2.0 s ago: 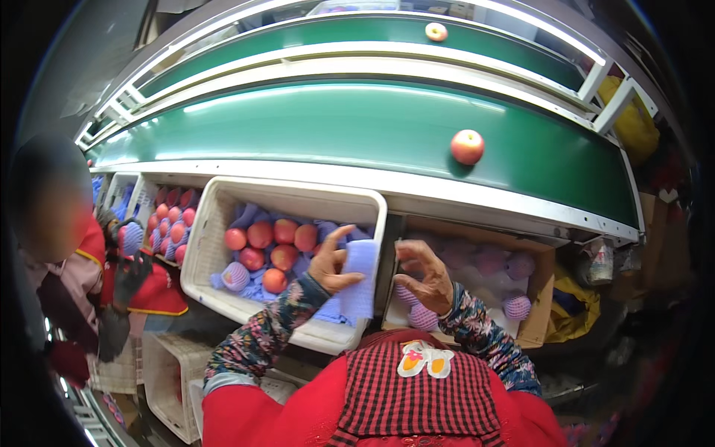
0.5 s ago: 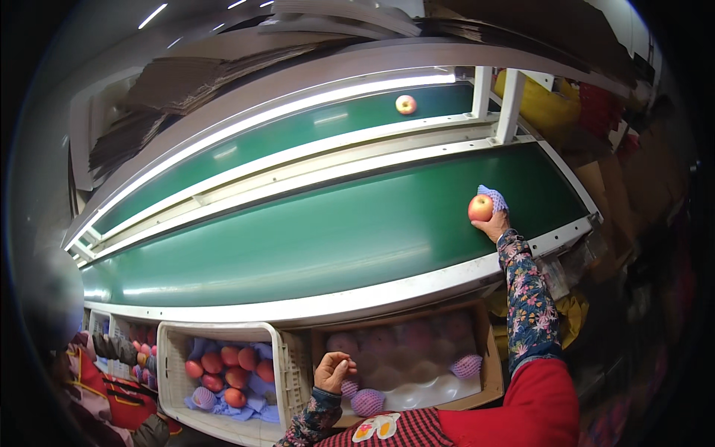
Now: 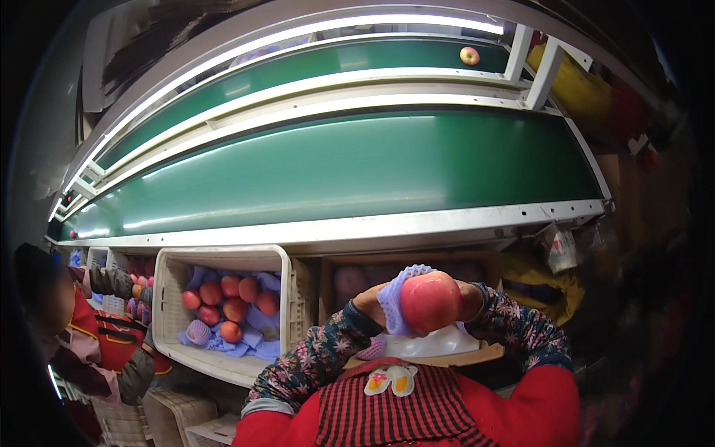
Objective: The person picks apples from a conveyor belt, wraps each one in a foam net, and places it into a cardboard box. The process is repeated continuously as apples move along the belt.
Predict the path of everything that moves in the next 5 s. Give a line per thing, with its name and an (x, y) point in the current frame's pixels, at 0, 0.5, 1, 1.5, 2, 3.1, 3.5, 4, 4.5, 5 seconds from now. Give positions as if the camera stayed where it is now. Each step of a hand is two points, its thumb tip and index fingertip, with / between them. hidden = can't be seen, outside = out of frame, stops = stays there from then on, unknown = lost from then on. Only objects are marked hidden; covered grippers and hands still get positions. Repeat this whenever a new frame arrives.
red apple: (430, 301) (387, 304) (386, 313) (368, 299) stops
purple foam net: (395, 299) (379, 309) (384, 314) (367, 300) stops
red apple: (230, 331) (230, 331) (230, 331) (230, 331) (230, 331) (230, 331) (230, 331) (230, 331) (240, 326) (271, 349)
purple foam net: hidden hidden hidden hidden hidden (268, 336) (288, 345) (271, 366) (321, 319) (281, 335)
left hand: (400, 294)/(423, 277) (392, 322)/(378, 316) (316, 328)/(312, 324) (228, 356)/(227, 355) (282, 331)/(276, 323) (270, 323)/(268, 308) (264, 328)/(262, 326) (279, 324)/(277, 321) (251, 331)/(234, 314) (277, 340)/(274, 304)
right hand: (463, 295)/(407, 289) (402, 322)/(418, 265) (387, 309)/(409, 296) (377, 298)/(391, 285) (398, 304)/(408, 291) (257, 335)/(254, 320) (276, 323)/(277, 327) (279, 364)/(268, 355) (329, 325)/(325, 312) (281, 369)/(259, 331)

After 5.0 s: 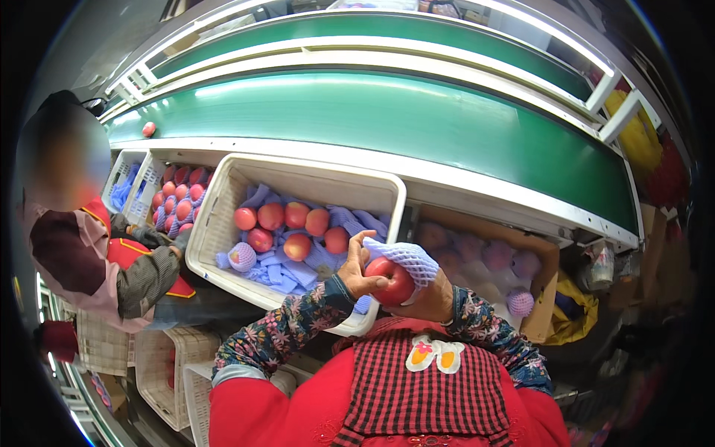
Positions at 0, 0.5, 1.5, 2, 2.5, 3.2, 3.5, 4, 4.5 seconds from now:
red apple: (388, 279) (488, 301) (511, 290) (499, 276) (477, 309) (478, 269) stops
purple foam net: (409, 263) (482, 273) (486, 290) (500, 275) (477, 309) (478, 269) stops
purple foam net: hidden hidden hidden hidden hidden hidden hidden (342, 269) (419, 283)
left hand: (383, 273)/(375, 236) (452, 272)/(450, 268) (468, 275)/(469, 272) (478, 289)/(469, 277) (450, 324)/(446, 296) (293, 266)/(292, 258) (328, 291)/(332, 279) (340, 268)/(336, 256) (405, 270)/(423, 238)
right hand: (389, 306)/(385, 254) (491, 321)/(475, 273) (528, 294)/(492, 282) (478, 295)/(501, 265) (472, 309)/(477, 302) (483, 277)/(489, 269) (493, 286)/(502, 279) (463, 276)/(464, 265) (425, 266)/(429, 245)

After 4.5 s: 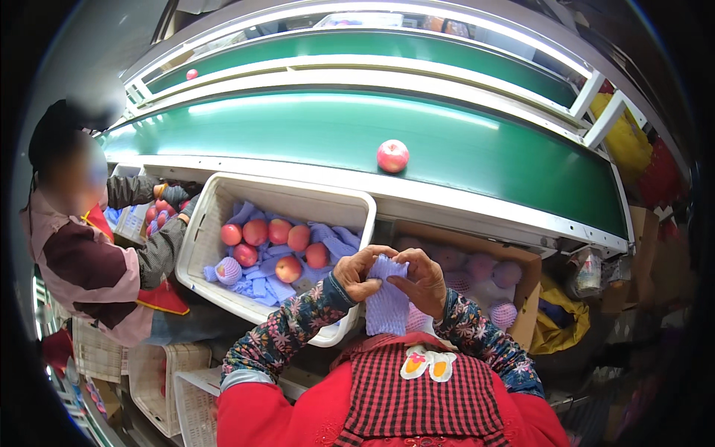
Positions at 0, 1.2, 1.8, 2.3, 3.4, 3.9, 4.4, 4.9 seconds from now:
red apple: (392, 155) (506, 185) (514, 302) (527, 358) (469, 326) (488, 289) (493, 292) (481, 288)
purple foam net: (387, 296) (542, 295) (552, 301) (550, 356) (471, 325) (489, 289) (493, 291) (481, 288)
left hand: (373, 283)/(390, 253) (507, 205)/(505, 170) (532, 284)/(536, 247) (527, 310)/(533, 302) (418, 305)/(419, 300) (396, 320)/(398, 313) (274, 279)/(273, 272) (298, 286)/(297, 282)
right hand: (392, 280)/(395, 260) (521, 310)/(523, 300) (520, 324)/(525, 287) (516, 378)/(549, 348) (454, 333)/(473, 320) (487, 298)/(491, 300) (498, 299)/(504, 283) (487, 313)/(495, 299)

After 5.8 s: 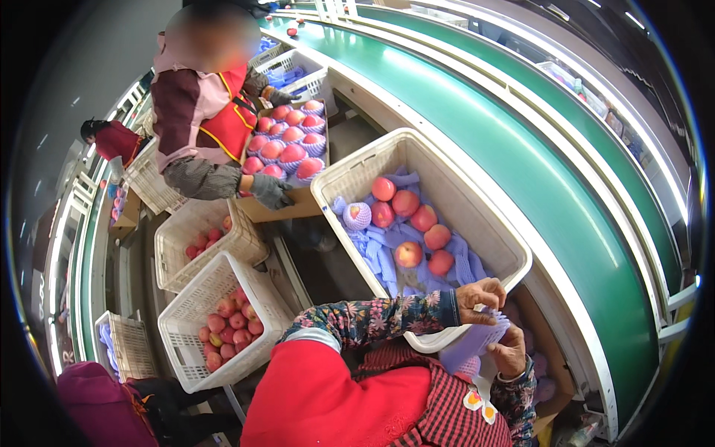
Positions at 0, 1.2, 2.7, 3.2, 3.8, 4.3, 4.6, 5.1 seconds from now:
red apple: (441, 263) (438, 261) (529, 432) outside (499, 446) (486, 437) (489, 364) (480, 344)
purple foam net: (473, 342) (512, 396) (534, 426) outside outside (488, 439) (490, 365) (480, 344)
left hand: (494, 323)/(492, 314) (446, 267)/(449, 251) (481, 411)/(476, 402) (515, 442)/(511, 439) (491, 440)/(481, 418) (471, 440)/(460, 417) (436, 411)/(435, 401) (416, 390)/(418, 386)
right hand: (485, 344)/(488, 329) (518, 401)/(518, 392) (534, 441)/(529, 410) outside outside/(515, 434) (489, 444)/(498, 407) (482, 370)/(504, 347) (479, 352)/(492, 334)

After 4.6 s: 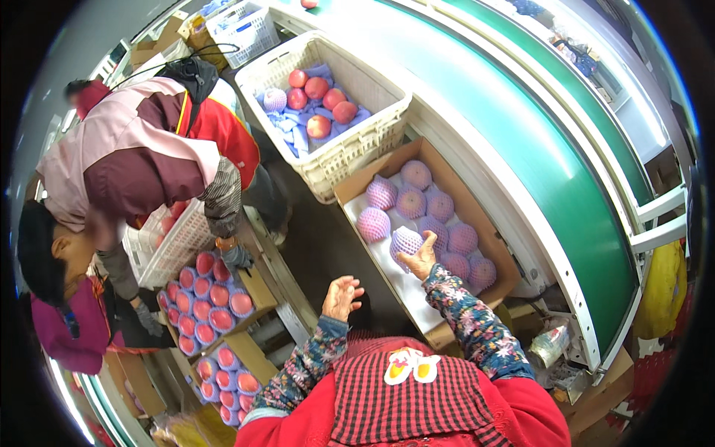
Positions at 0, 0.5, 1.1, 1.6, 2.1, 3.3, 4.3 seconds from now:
red apple: (407, 247) (400, 230) (408, 241) stops
purple foam net: (407, 247) (400, 230) (408, 241) stops
red apple: (309, 2) (309, 2) (309, 2) (309, 2) (309, 2) (309, 2) (532, 191)
purple foam net: hidden hidden hidden hidden (375, 125) (367, 200) (550, 242)
left hand: (348, 286)/(349, 278) (332, 267)/(335, 264) (300, 123)/(301, 117) (314, 121)/(316, 114) (343, 109)/(353, 94) (382, 157)/(380, 151) (463, 67)/(449, 46)
right hand: (401, 254)/(425, 234) (401, 239)/(416, 224) (403, 252)/(414, 231) (409, 256)/(423, 236) (394, 178)/(402, 164) (376, 187)/(375, 185) (539, 212)/(560, 218)

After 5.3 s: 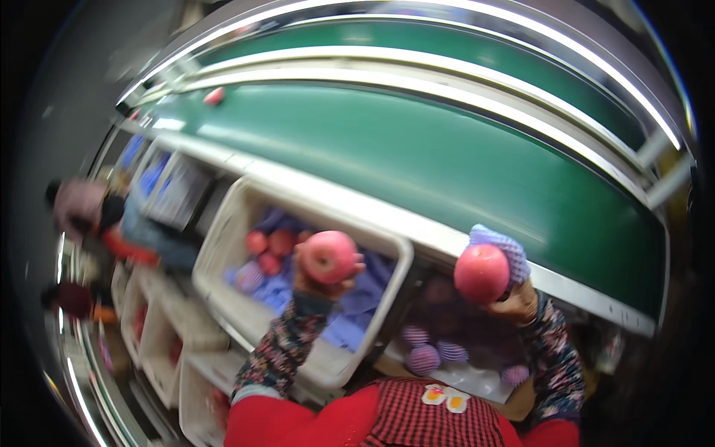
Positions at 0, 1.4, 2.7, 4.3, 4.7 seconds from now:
red apple: (481, 273) (493, 310) (488, 362) hidden hidden
purple foam net: (504, 248) (494, 307) (488, 362) hidden hidden
red apple: (330, 256) (323, 327) stops
purple foam net: hidden hidden hidden (468, 377) (488, 334)
left hand: (288, 247)/(339, 240) (485, 369)/(492, 342) (364, 283)/(363, 272) (441, 367)/(445, 357) (471, 297)/(468, 306)
right hand: (486, 307)/(493, 243) (482, 371)/(538, 339) (495, 366)/(510, 359) (490, 350)/(478, 353) (526, 315)/(496, 309)

